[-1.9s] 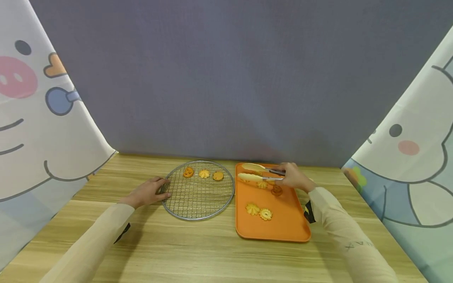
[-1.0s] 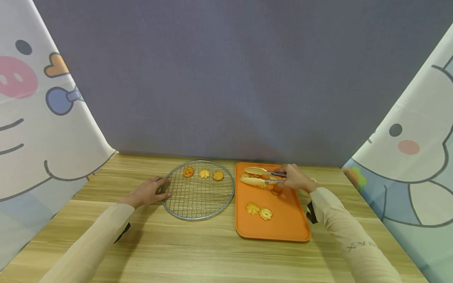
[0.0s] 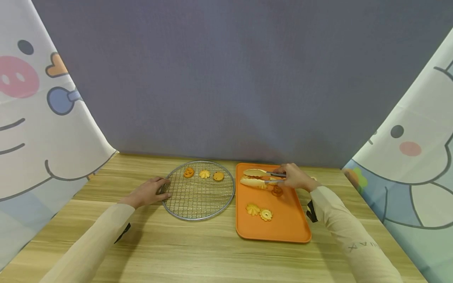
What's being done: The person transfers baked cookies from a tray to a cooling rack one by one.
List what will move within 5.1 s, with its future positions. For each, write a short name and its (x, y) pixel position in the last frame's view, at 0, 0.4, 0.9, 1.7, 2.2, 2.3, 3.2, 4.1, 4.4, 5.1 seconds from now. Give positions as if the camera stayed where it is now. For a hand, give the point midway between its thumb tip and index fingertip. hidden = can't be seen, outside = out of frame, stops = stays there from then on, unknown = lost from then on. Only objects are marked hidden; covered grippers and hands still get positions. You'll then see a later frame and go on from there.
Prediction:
metal tongs with yellow tips: (266, 178) (266, 178) (266, 178) (259, 175) (240, 178) (236, 179) (210, 181) (204, 181) (204, 180) (217, 180)
golden-orange swirl cookie: (246, 177) (246, 178) (246, 177) (236, 175) (218, 180) (214, 181) (188, 184) (183, 184) stops
right hand: (276, 181) (276, 181) (276, 182) (267, 179) (248, 181) (244, 182) (216, 183) (210, 183) (210, 182) (224, 182)

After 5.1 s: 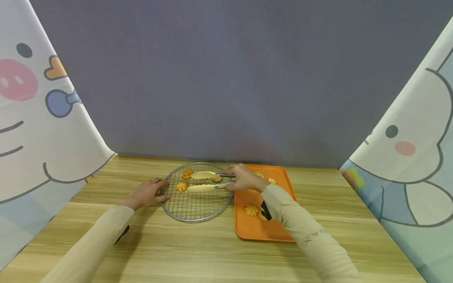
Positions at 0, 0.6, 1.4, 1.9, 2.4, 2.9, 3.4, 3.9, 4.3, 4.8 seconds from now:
metal tongs with yellow tips: (216, 181) (240, 181) (265, 193) (275, 201) (277, 206) stops
right hand: (222, 183) (248, 184) (276, 197) (287, 205) (289, 210) stops

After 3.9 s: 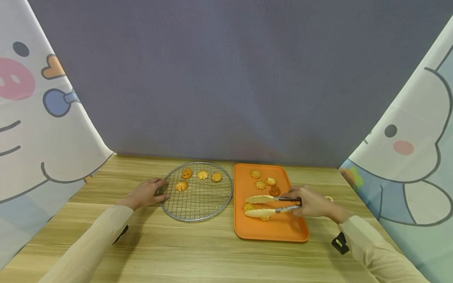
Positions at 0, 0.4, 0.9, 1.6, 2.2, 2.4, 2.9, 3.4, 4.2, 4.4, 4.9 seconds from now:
metal tongs with yellow tips: (275, 204) (277, 205) (277, 204) (276, 204) (276, 203) (276, 202) (268, 193) (249, 188) (226, 182) (224, 181) (221, 182)
yellow swirl cookie: (249, 208) (249, 208) (250, 207) (249, 206) (248, 206) (248, 203) (240, 195) (222, 190) (202, 185) (200, 184) (198, 185)
right hand: (288, 208) (289, 209) (290, 208) (288, 207) (289, 206) (289, 204) (279, 197) (257, 191) (233, 184) (230, 184) (228, 183)

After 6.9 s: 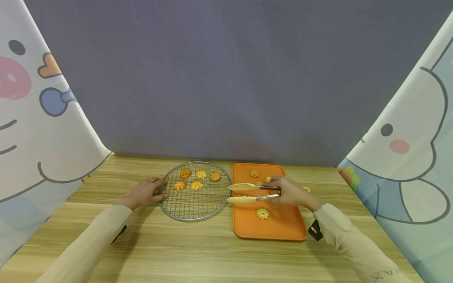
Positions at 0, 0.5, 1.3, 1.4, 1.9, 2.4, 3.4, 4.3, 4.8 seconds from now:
metal tongs with yellow tips: (257, 193) (272, 197) (288, 206) (289, 206) (290, 210) (291, 210) (287, 206) (263, 192) (248, 184)
pale yellow flower cookie with dark specks: (263, 214) (263, 214) (263, 214) (263, 214) (263, 214) (262, 213) (259, 208) (238, 196) (223, 188)
right hand: (266, 196) (283, 201) (302, 210) (303, 211) (304, 214) (305, 214) (301, 210) (274, 195) (257, 187)

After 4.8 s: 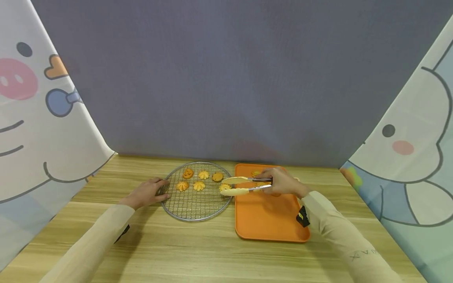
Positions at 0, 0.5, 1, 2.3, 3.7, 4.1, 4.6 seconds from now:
metal tongs with yellow tips: (250, 185) (240, 182) (238, 183) (253, 177) (280, 174) stops
pale yellow flower cookie with dark specks: (225, 189) (216, 186) stops
right hand: (259, 188) (248, 186) (246, 187) (261, 181) (290, 178) stops

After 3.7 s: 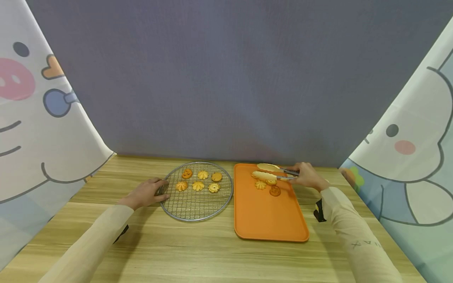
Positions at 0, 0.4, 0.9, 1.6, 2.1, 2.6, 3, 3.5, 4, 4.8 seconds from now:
metal tongs with yellow tips: (280, 174) (279, 175) (278, 175) (277, 173) (275, 174) (276, 172) (276, 172) (269, 174) (258, 176) (224, 187)
round golden ridged cookie: (256, 174) (256, 174) (256, 174) (256, 174) (256, 174) (255, 172) (254, 172) (248, 174) (235, 177) (201, 192)
right hand: (290, 178) (289, 179) (287, 178) (286, 176) (285, 177) (285, 176) (285, 176) (278, 177) (267, 179) (232, 187)

